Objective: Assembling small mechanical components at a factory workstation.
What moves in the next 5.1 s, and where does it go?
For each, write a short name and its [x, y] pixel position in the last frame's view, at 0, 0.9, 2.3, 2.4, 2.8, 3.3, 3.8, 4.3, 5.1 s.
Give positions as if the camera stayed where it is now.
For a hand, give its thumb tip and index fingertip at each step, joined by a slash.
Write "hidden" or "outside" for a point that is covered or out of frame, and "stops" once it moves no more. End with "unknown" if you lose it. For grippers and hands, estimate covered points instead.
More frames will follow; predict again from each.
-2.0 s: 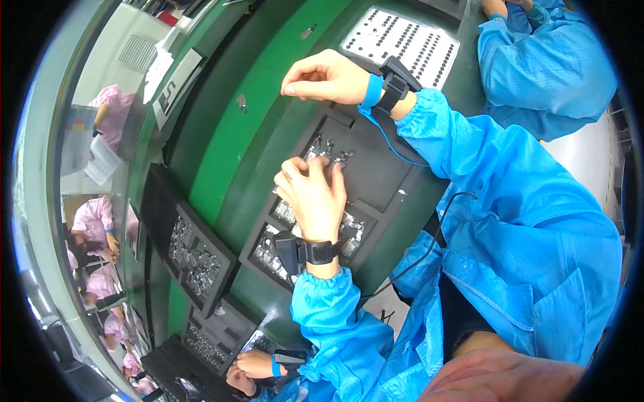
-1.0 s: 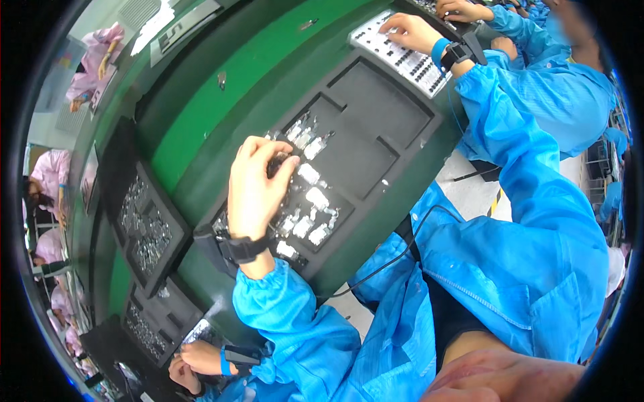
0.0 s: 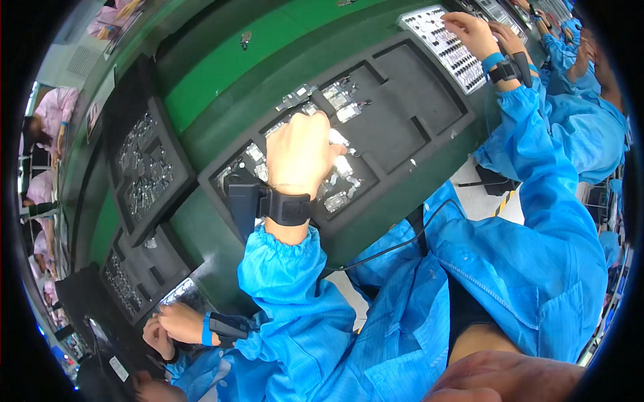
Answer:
small silver module with black flex cable: [245, 40] [245, 40] [245, 40] [245, 40] [245, 40] [245, 40] hidden hidden [281, 78]
small silver module with black flex cable: hidden [293, 91] [332, 134] [334, 139] hidden hidden hidden hidden hidden
tiny black round part with wires: [444, 20] [322, 25] [314, 34] [316, 36] hidden hidden hidden hidden hidden
left hand: [336, 148]/[319, 136] [283, 94]/[280, 90] [333, 135]/[330, 129] [331, 136]/[330, 129] [314, 130]/[314, 122] [220, 87]/[212, 91] [214, 77]/[214, 79] [247, 55]/[244, 51] [283, 78]/[266, 65]
right hand: [446, 25]/[443, 16] [334, 25]/[323, 22] [323, 34]/[315, 32] [324, 35]/[317, 33] [327, 39]/[321, 40] [314, 46]/[307, 44] [319, 44]/[314, 45] [321, 44]/[315, 45] [322, 49]/[320, 51]

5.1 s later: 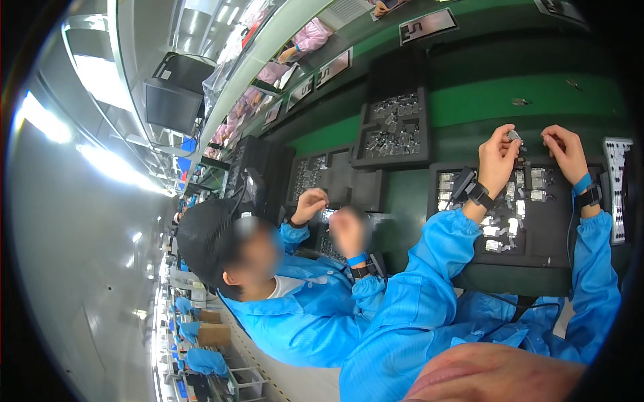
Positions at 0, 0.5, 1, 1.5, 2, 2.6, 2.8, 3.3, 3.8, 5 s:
small silver module with black flex cable: [514, 137] [530, 139] [520, 148] [529, 142] [527, 146] [534, 150] stops
tiny black round part with wires: hidden hidden hidden [544, 145] [538, 146] [535, 150] [534, 150] [533, 148] stops
left hand: [516, 140]/[509, 124] [522, 138]/[515, 128] [510, 140]/[506, 137] [521, 142]/[517, 132] [518, 147]/[516, 140] [525, 151]/[521, 143] stops
right hand: [547, 136]/[546, 136] [551, 138]/[549, 136] [538, 148]/[536, 144] [549, 147]/[547, 144] [545, 150]/[543, 147] [542, 153]/[541, 152] [541, 153]/[539, 153] [537, 150]/[537, 151] [535, 149]/[536, 150] [536, 147]/[536, 144]

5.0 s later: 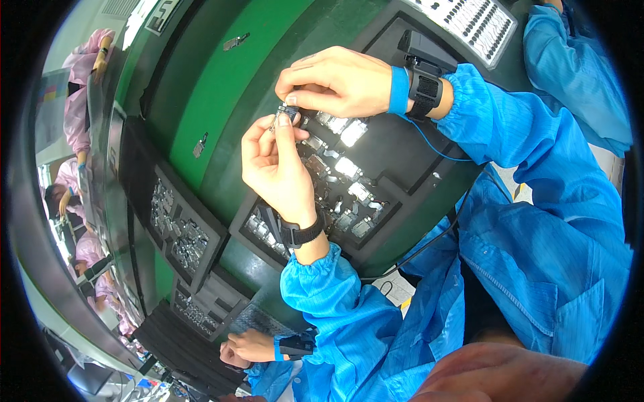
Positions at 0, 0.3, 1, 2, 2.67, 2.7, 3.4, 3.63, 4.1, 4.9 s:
small silver module with black flex cable: [289, 114] [287, 117] [295, 122] [307, 124] [302, 127] [304, 132] [377, 150] stops
tiny black round part with wires: [285, 106] [283, 109] [292, 114] [309, 115] hidden hidden hidden hidden hidden hidden
left hand: [284, 118]/[275, 114] [283, 120]/[276, 116] [289, 126]/[281, 119] [303, 126]/[296, 118] [296, 132]/[289, 127] [298, 138]/[291, 132] [295, 137]/[281, 138] [210, 142]/[192, 169] [182, 146]/[176, 179] [210, 108]/[206, 87]
right hand: [293, 98]/[291, 93] [289, 107]/[288, 103] [303, 110]/[303, 104] [314, 113]/[312, 112] [298, 104]/[293, 102] [294, 93]/[289, 92] [294, 45]/[291, 46] [290, 50]/[287, 50] [289, 57]/[286, 57] [279, 41]/[274, 42]

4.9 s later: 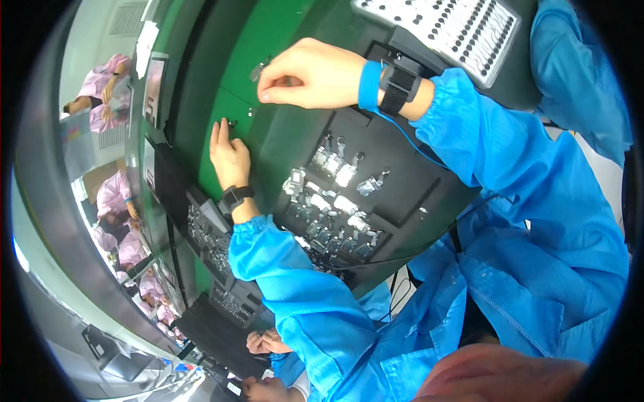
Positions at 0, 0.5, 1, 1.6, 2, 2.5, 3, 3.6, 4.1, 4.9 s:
small silver module with black flex cable: hidden hidden hidden [238, 164] [229, 166] [282, 201] [284, 196] [273, 210] stops
small silver module with black flex cable: [230, 124] [234, 136] [239, 140] [237, 145] [222, 149] [268, 180] [272, 183] [283, 210] stops
small silver module with black flex cable: [259, 71] [259, 71] [259, 71] [259, 71] [246, 111] [245, 136] [309, 152] stops
left hand: [231, 138]/[224, 119] [233, 145]/[226, 132] [234, 152]/[226, 145] [234, 156]/[228, 152] [220, 160]/[214, 158] [274, 190]/[263, 183] [277, 188]/[270, 183] [262, 219]/[259, 211] [263, 208]/[262, 201] [269, 209]/[264, 205]
right hand: [267, 98]/[267, 93] [271, 113]/[271, 106] [289, 136]/[289, 130] [267, 119]/[267, 110] [259, 100]/[256, 86] [256, 113]/[253, 103] [315, 129]/[311, 120] [426, 80]/[405, 69] [493, 15]/[482, 2] [417, 17]/[419, 15]

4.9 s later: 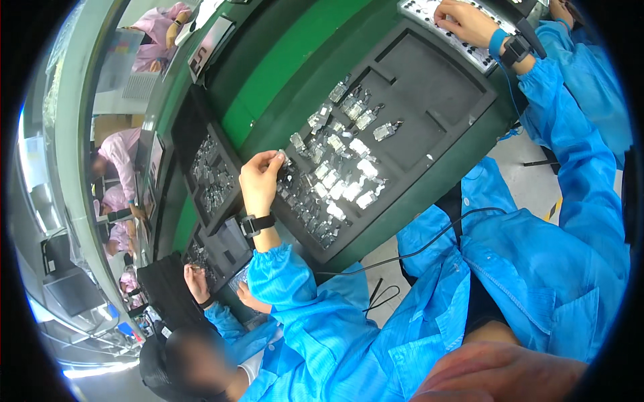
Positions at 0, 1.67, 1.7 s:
left hand: [280, 155]/[275, 153] [346, 141]/[297, 116] [346, 141]/[297, 114]
right hand: [441, 23]/[443, 23] [413, 38]/[409, 34] [412, 39]/[409, 35]

